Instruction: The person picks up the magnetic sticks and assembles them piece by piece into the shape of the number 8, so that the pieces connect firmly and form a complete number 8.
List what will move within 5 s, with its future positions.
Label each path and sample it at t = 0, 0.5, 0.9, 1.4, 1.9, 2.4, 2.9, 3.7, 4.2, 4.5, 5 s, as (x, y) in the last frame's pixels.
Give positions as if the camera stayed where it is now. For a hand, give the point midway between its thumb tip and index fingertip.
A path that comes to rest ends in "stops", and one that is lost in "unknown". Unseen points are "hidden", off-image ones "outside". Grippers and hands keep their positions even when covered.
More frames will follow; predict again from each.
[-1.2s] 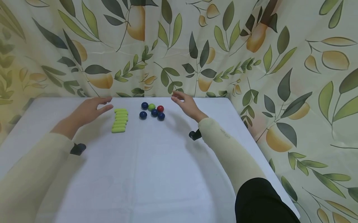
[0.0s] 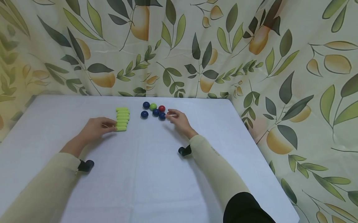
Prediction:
lime green magnetic stick: (120, 129) (120, 129) (120, 129) (120, 129) (119, 129) (121, 129) (126, 129) (140, 126) (146, 124) stops
left hand: (123, 127) (123, 129) (123, 129) (123, 130) (122, 130) (126, 129) (131, 128) (145, 125) (150, 124) stops
right hand: (173, 113) (171, 114) (169, 115) (169, 115) (170, 115) (173, 116) (174, 117) (174, 117) (175, 117) (174, 119) (171, 121)

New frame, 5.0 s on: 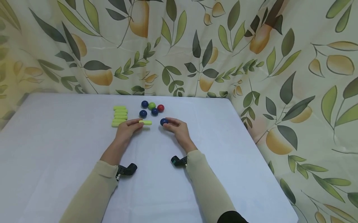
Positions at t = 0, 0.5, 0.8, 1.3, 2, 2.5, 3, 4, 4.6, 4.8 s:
lime green magnetic stick: (145, 123) (149, 123) (151, 122) (152, 121) (153, 122) stops
left hand: (149, 122) (153, 121) (155, 121) (156, 121) (156, 121) (155, 120) (145, 111) (150, 112) stops

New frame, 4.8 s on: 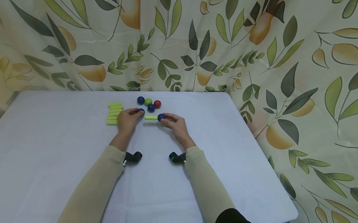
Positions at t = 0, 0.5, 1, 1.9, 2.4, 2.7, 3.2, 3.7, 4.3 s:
dark blue magnetic ball: (141, 112) (139, 114) (138, 118) (140, 119) (140, 119) (140, 119) (140, 119) (141, 120) (140, 124)
left hand: (147, 110) (145, 113) (144, 116) (146, 117) (145, 117) (145, 117) (145, 118) (144, 118) (129, 122)

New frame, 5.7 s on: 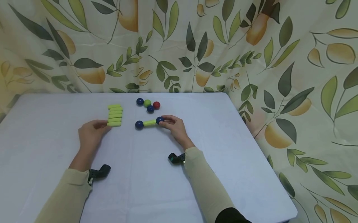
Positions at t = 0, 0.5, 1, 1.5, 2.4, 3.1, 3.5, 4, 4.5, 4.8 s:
lime green magnetic stick: (114, 124) (114, 126) (116, 126) (117, 125) (122, 131) (145, 136) (154, 135) (159, 133) stops
left hand: (114, 125) (115, 128) (117, 127) (122, 126) (128, 130) (151, 136) (160, 135) (165, 133) stops

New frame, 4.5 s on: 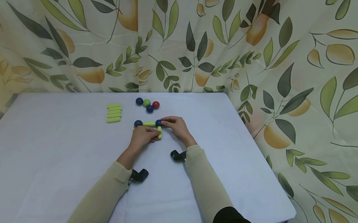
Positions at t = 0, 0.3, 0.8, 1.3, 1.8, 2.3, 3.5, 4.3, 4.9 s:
lime green magnetic stick: (114, 120) (114, 120) (114, 120) (114, 120) (114, 120) (114, 120) (116, 119) (117, 122) (121, 128)
left hand: (165, 132) (166, 133) (167, 134) (153, 134) (119, 120) (113, 114) (120, 121) (122, 124) (127, 130)

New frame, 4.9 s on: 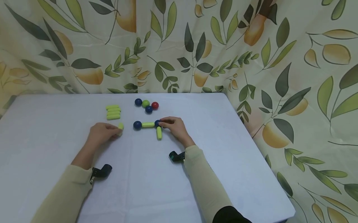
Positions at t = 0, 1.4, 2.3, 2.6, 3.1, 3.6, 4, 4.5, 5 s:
lime green magnetic stick: (120, 129) (137, 134) stops
left hand: (126, 131) (143, 135) (145, 135) (144, 135) (144, 135) (139, 132) (136, 103) (142, 100) (143, 102)

